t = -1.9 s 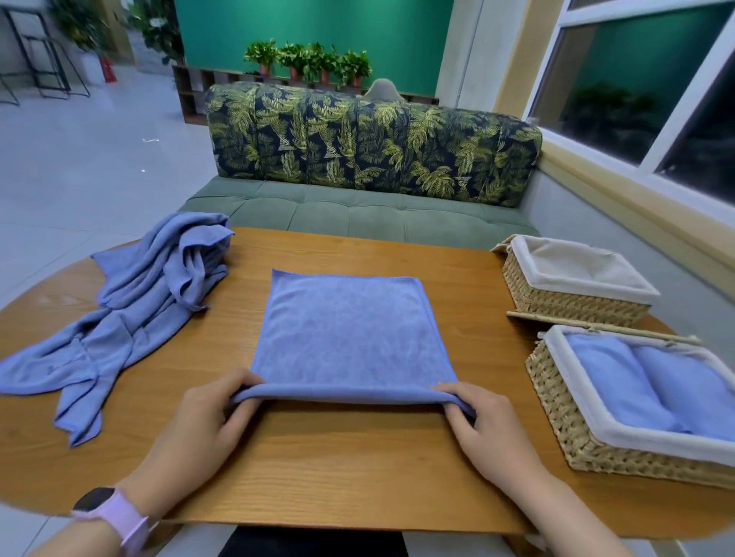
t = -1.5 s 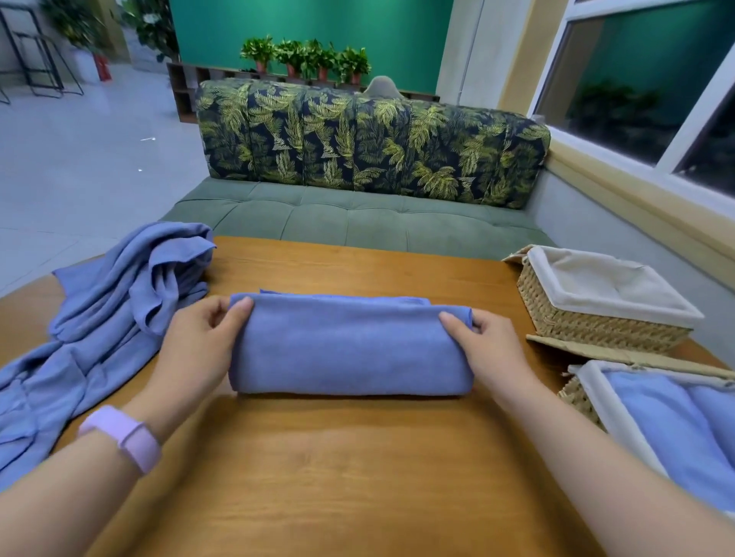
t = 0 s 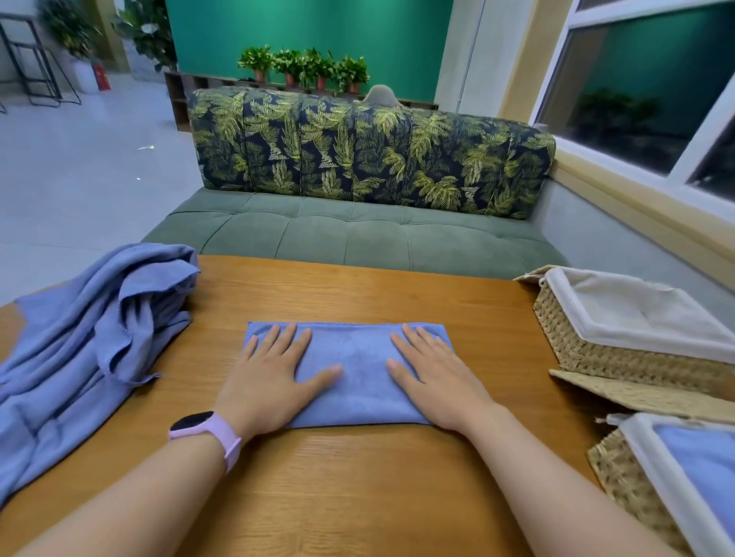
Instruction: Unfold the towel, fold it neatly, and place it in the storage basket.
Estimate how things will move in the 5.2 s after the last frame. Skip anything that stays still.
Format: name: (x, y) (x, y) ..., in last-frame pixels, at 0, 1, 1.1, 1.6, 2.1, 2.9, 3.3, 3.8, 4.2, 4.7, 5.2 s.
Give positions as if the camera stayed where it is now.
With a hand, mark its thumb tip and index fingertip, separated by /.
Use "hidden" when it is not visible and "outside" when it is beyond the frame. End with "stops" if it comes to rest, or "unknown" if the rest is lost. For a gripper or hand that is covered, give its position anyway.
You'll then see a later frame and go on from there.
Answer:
blue towel with printed lettering: (350, 374) (359, 468) (356, 479) (359, 538) (361, 530) (372, 544) (372, 454) (352, 414) (344, 415) (344, 408) (344, 408)
left hand: (336, 366)/(308, 324) (338, 445)/(306, 432) (361, 462)/(326, 447) (347, 535)/(296, 511) outside/(285, 556) outside (317, 390)/(317, 401) (293, 359)/(304, 356) (289, 368)/(298, 364) (345, 421)/(341, 394) (347, 418)/(316, 362)
right hand: (390, 363)/(395, 329) (371, 493)/(424, 464) (372, 505)/(422, 487) (376, 540)/outside outside outside (405, 394)/(401, 394) (378, 358)/(392, 368) (369, 360)/(378, 349) (350, 393)/(332, 374) (355, 401)/(349, 359)

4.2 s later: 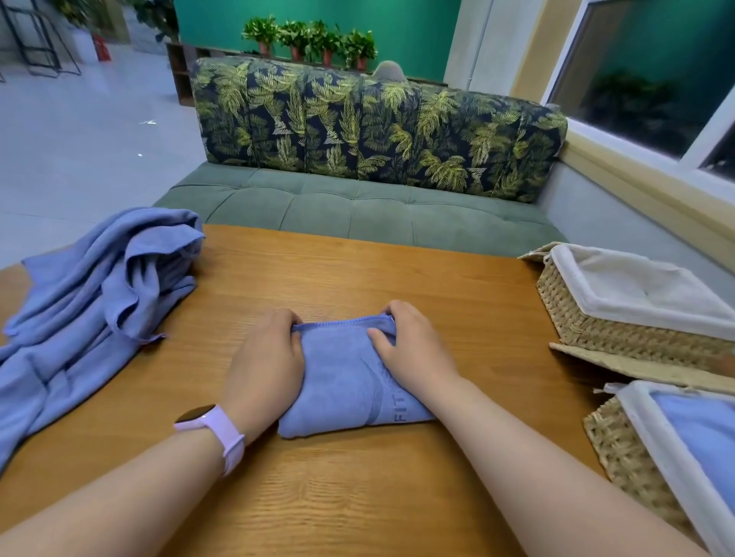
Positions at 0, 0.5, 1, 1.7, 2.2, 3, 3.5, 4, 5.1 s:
blue towel with printed lettering: (347, 377) (347, 366) (347, 366) (345, 444) (342, 451) (343, 445) (334, 442) (339, 393) (371, 394)
left hand: (293, 333)/(302, 330) (347, 384)/(343, 360) (349, 378)/(319, 328) (336, 406)/(322, 386) (325, 421)/(312, 389) (318, 513)/(344, 444) (305, 463)/(305, 446) (300, 330)/(283, 374) (365, 358)/(361, 355)
right hand: (372, 328)/(380, 318) (353, 358)/(335, 340) (357, 366)/(351, 327) (369, 403)/(401, 409) (382, 411)/(410, 417) (319, 514)/(329, 455) (347, 500)/(330, 456) (351, 359)/(380, 362) (364, 355)/(357, 351)

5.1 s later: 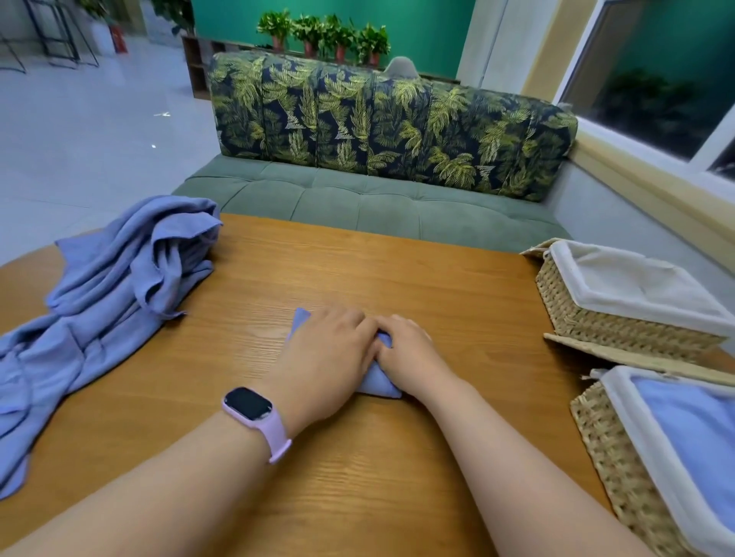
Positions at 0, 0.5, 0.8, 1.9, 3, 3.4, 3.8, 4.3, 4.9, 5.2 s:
blue towel with printed lettering: (372, 368) (361, 391) (361, 391) (337, 437) (634, 231) (628, 267) (597, 284) (611, 268) (593, 276) (593, 276)
left hand: (368, 337)/(364, 336) (363, 355)/(345, 350) (361, 382)/(349, 371) (302, 407)/(275, 386) (626, 211)/(609, 164) (629, 259)/(613, 242) (586, 293)/(569, 284) (590, 279)/(579, 276) (320, 268)/(318, 255) (181, 286)/(173, 263)
right hand: (367, 337)/(361, 334) (364, 333)/(367, 337) (364, 360)/(375, 365) (366, 399)/(380, 411) (644, 250)/(616, 237) (636, 278)/(610, 266) (596, 307)/(598, 309) (610, 288)/(612, 281) (448, 262)/(445, 256) (331, 273)/(329, 272)

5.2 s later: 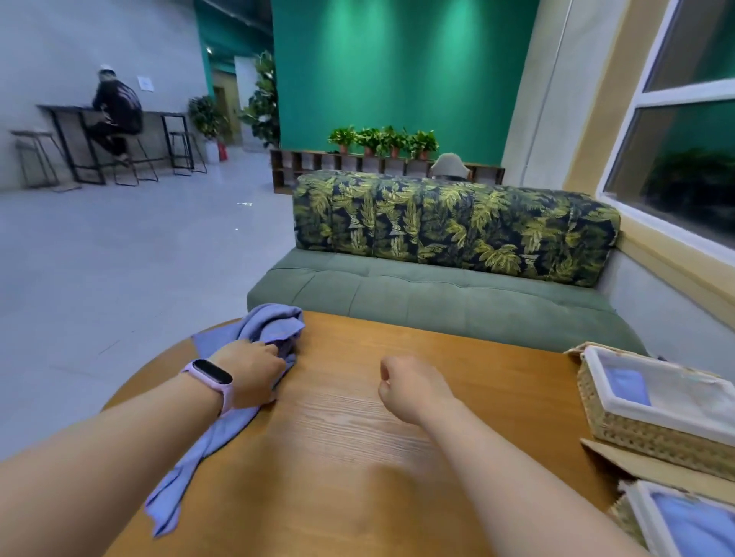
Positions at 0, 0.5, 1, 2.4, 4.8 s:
long blue towel: (201, 454) (201, 454) (201, 454) (303, 422) (347, 453)
crumpled blue towel bundle: (262, 331) (262, 331) (259, 354) (457, 436) hidden
left hand: (284, 385)/(278, 365) (249, 397)/(237, 366) (238, 348)/(231, 360) (401, 386)/(385, 431) unknown
right hand: (387, 379)/(386, 376) (320, 422)/(318, 420) (294, 405)/(297, 415) (499, 346)/(480, 369) unknown

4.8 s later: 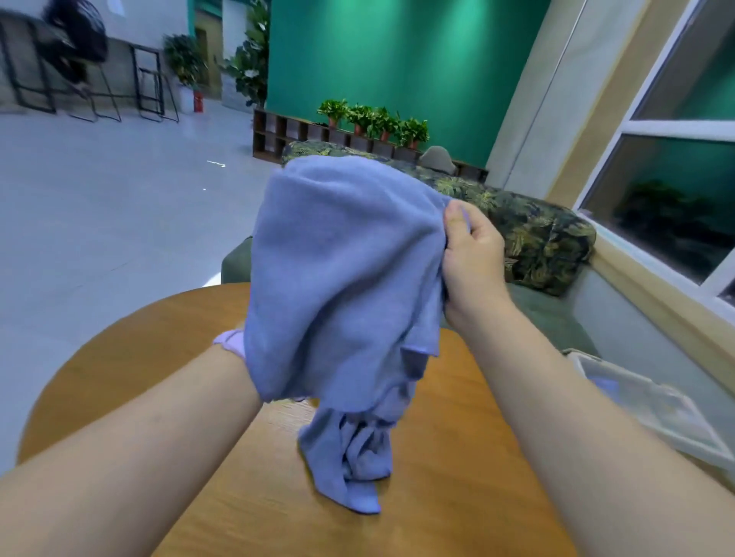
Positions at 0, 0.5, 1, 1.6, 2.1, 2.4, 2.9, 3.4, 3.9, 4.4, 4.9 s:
long blue towel: (350, 448) (350, 448) (341, 416) (348, 456) (388, 459) (404, 456) (414, 472) (411, 442) (401, 429) (391, 436) (396, 390)
crumpled blue towel bundle: hidden (270, 333) (195, 379) (179, 369) stops

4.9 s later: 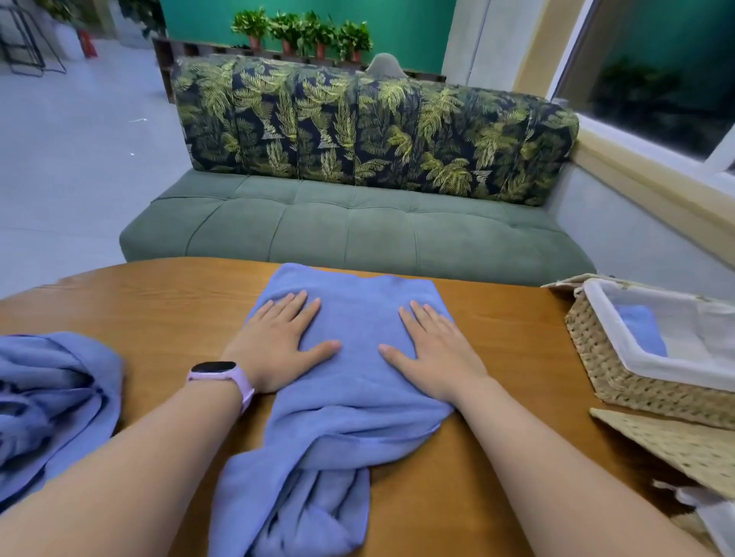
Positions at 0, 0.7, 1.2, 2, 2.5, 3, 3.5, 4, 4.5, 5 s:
long blue towel: (345, 396) (331, 396) (357, 396) (353, 524) outside outside outside outside outside outside
left hand: (337, 342)/(316, 296) (264, 362)/(237, 410) (277, 412)/(294, 482) (120, 469)/(149, 465) outside outside outside outside outside outside
right hand: (382, 347)/(405, 305) (404, 362)/(418, 377) (388, 442)/(339, 434) outside outside outside outside outside outside outside

